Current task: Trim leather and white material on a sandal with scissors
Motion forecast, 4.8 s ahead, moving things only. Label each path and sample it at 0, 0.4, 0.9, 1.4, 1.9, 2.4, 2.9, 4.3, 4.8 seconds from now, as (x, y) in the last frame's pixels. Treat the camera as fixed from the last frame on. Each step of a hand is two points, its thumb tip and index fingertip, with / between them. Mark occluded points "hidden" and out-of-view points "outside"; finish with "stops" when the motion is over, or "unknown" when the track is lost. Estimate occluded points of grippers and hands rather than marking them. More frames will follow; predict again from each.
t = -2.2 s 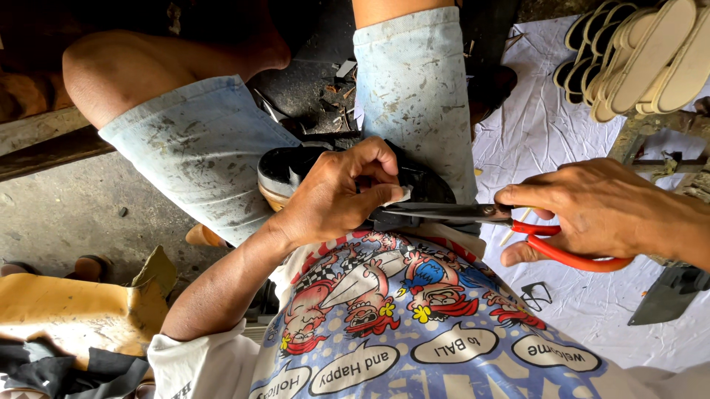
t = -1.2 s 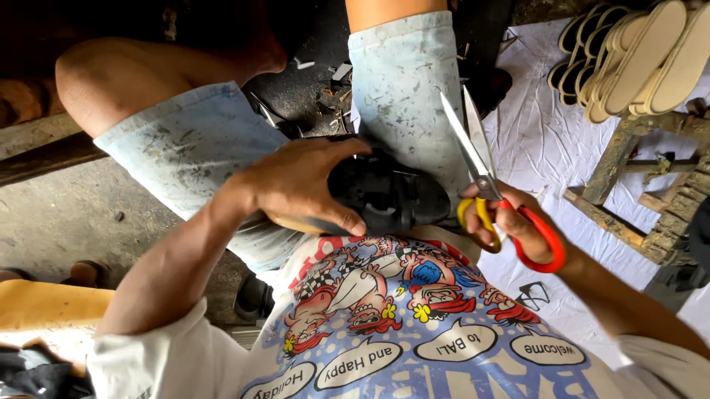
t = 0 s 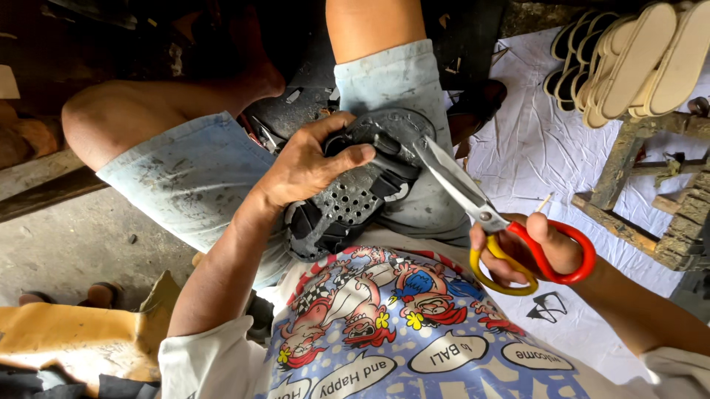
scissors with red and yellow handles: (488, 218) (473, 230) (472, 230) (489, 206) (448, 184) (428, 217) (433, 218) (416, 218) (413, 216)
black leather sandal: (357, 186) (356, 188) (357, 189) (333, 136) (320, 203) (362, 140) (365, 145) (378, 125) (380, 129)
left hand: (372, 151)/(363, 136) (347, 127)/(329, 153) (352, 135)/(341, 161) (287, 147)/(267, 116) (225, 207)/(258, 157) (282, 177)/(274, 127) (333, 190)/(295, 144) (279, 163)/(289, 139) (287, 175)/(281, 136)
right hand: (546, 219)/(476, 244) (520, 223)/(471, 268) (515, 217)/(472, 268) (535, 231)/(449, 236) (479, 204)/(419, 201) (452, 245)/(403, 226) (451, 248)/(410, 227) (445, 243)/(406, 236) (447, 246)/(398, 229)

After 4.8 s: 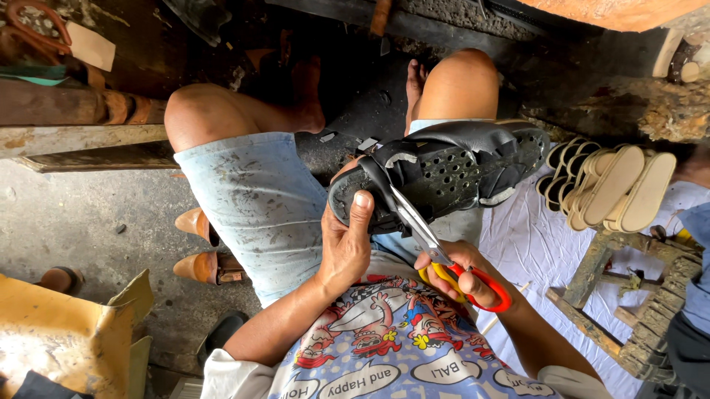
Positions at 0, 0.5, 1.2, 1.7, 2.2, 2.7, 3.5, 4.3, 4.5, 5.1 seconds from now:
scissors with red and yellow handles: (439, 256) (438, 261) (497, 263) (477, 285) (466, 277) (460, 271) (474, 287) (472, 287) (477, 286) (483, 278)
black leather sandal: (439, 174) (441, 177) (378, 232) (385, 234) (397, 222) stops
left hand: (355, 192)/(355, 161) (359, 198)/(358, 162) (429, 185)/(412, 196) (425, 163)/(427, 201) (425, 136)/(438, 200) (410, 131)/(439, 194) (410, 131)/(437, 196) (413, 131)/(441, 195) stops
right hand: (471, 284)/(419, 267) (446, 281)/(423, 278) (554, 284)/(471, 281) (525, 276)/(468, 318) (501, 271)/(463, 313) (488, 266)/(458, 308) (516, 277)/(476, 330) (498, 283)/(472, 323) (511, 278)/(472, 322) (528, 273)/(475, 312)

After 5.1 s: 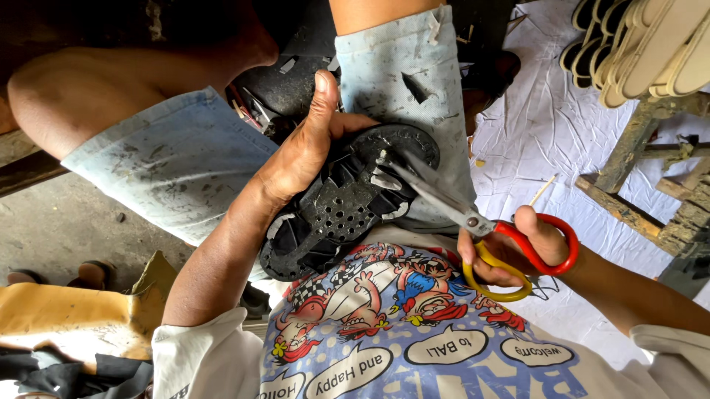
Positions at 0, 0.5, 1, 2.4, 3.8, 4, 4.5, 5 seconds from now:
scissors with red and yellow handles: (476, 224) (457, 217) (454, 221) (488, 169) (469, 235) (471, 226) (478, 225) (452, 244)
black leather sandal: (348, 202) (350, 203) (353, 206) (365, 146) (343, 186) (346, 185) stops
left hand: (322, 71)/(405, 142) (322, 77)/(402, 139) (298, 67)/(396, 140) (390, 77)/(356, 28) (361, 151)/(381, 102) (345, 117)/(377, 100) (332, 84)/(384, 101) (310, 66)/(392, 102)
right hand: (530, 214)/(471, 262) (494, 205)/(457, 255) (474, 223)/(451, 262) (513, 181)/(457, 189) (507, 229)/(464, 270) (523, 223)/(463, 264) (532, 215)/(475, 261) (491, 237)/(467, 272)

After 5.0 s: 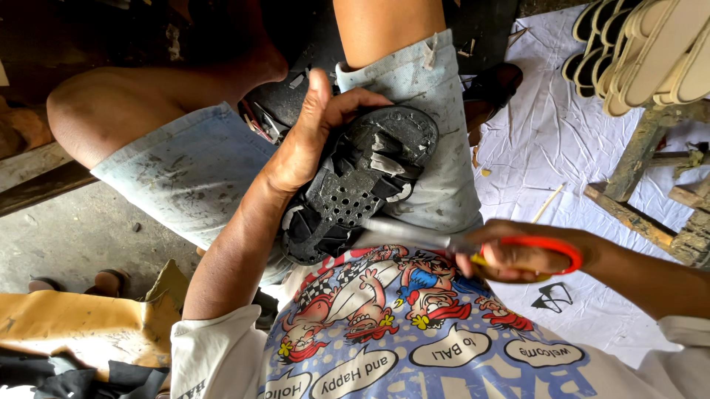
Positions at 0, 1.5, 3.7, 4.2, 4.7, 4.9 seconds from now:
scissors with red and yellow handles: (457, 244) (500, 149) (476, 116) (519, 125) (556, 155) (532, 165)
black leather sandal: (357, 186) (353, 140) hidden hidden hidden hidden
black leather sandal: (493, 91) (493, 91) (497, 82) (515, 92) (514, 117) (464, 153)
left hand: (319, 74)/(396, 108) (378, 212)/(327, 132) unknown
right hand: (495, 235)/(473, 272) (515, 170)/(465, 170) (465, 118)/(480, 109) (505, 107)/(514, 115) (539, 161)/(521, 147) (512, 214)/(485, 197)

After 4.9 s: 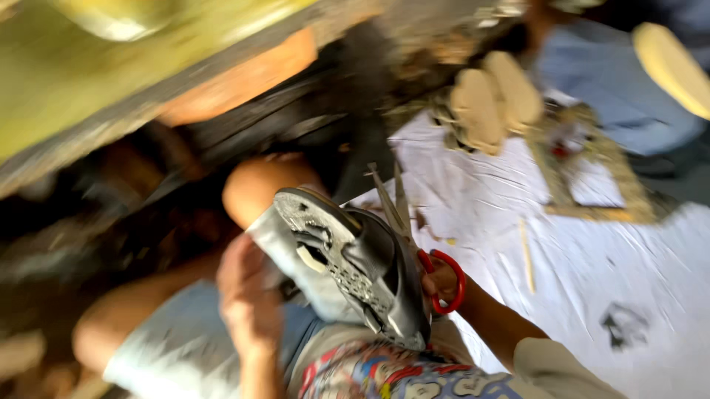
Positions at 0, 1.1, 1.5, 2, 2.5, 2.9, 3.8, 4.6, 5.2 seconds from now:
scissors with red and yellow handles: (415, 246) (383, 288) (381, 277) (383, 292) (381, 292) (373, 294) (376, 292) (379, 293) (409, 279)
black leather sandal: (355, 266) (277, 304) (291, 303) (291, 304) (289, 300) (288, 300) (289, 302) (289, 306) (309, 315)
left hand: (252, 292)/(234, 243) (253, 295)/(244, 262) (263, 278)/(277, 257) (273, 288)/(274, 257) (281, 291)/(273, 255) (280, 292)/(272, 255) (280, 293)/(269, 256) (289, 325)/(277, 266) (299, 318)/(285, 275)
right hand: (425, 289)/(399, 286) (416, 272)/(387, 315) (414, 265)/(382, 304) (409, 267)/(404, 324) (401, 266)/(405, 324) (392, 292)/(385, 322) (390, 289)/(385, 317) (399, 300)/(388, 317) (417, 330)/(410, 265)

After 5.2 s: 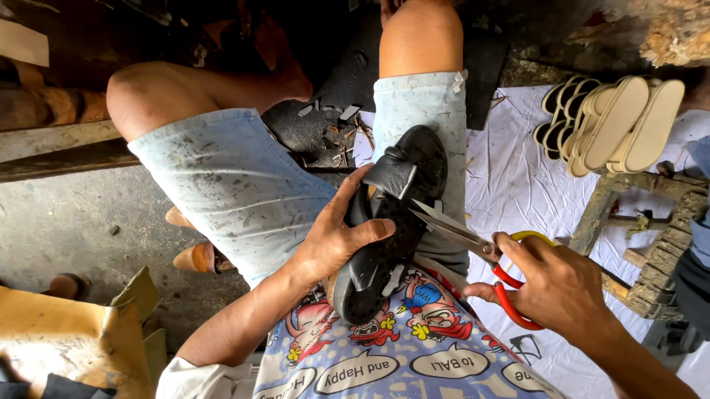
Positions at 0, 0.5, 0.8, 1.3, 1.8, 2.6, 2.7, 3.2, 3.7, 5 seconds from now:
scissors with red and yellow handles: (488, 250) (477, 244) (473, 237) (472, 239) (462, 175) (450, 175) (448, 173) (433, 196) (430, 194) (491, 235)
black leather sandal: (388, 224) (389, 226) (391, 225) (384, 214) (381, 220) (371, 207) (370, 206) (369, 212) (355, 209) (342, 210)
left hand: (388, 224)/(376, 166) (391, 225)/(377, 169) (393, 224)/(379, 169) (386, 213)/(382, 160) (373, 237)/(392, 165) (412, 206)/(400, 189) (407, 198)/(398, 191) (397, 191)/(399, 189) (392, 214)/(396, 210) (370, 234)/(385, 226)
right hand: (462, 296)/(499, 240) (453, 287)/(487, 230) (451, 278)/(481, 221) (452, 264)/(490, 236) (437, 186)/(460, 154) (426, 180)/(448, 157) (424, 183)/(447, 160) (414, 204)/(435, 186) (414, 205)/(435, 186) (498, 246)/(494, 258)

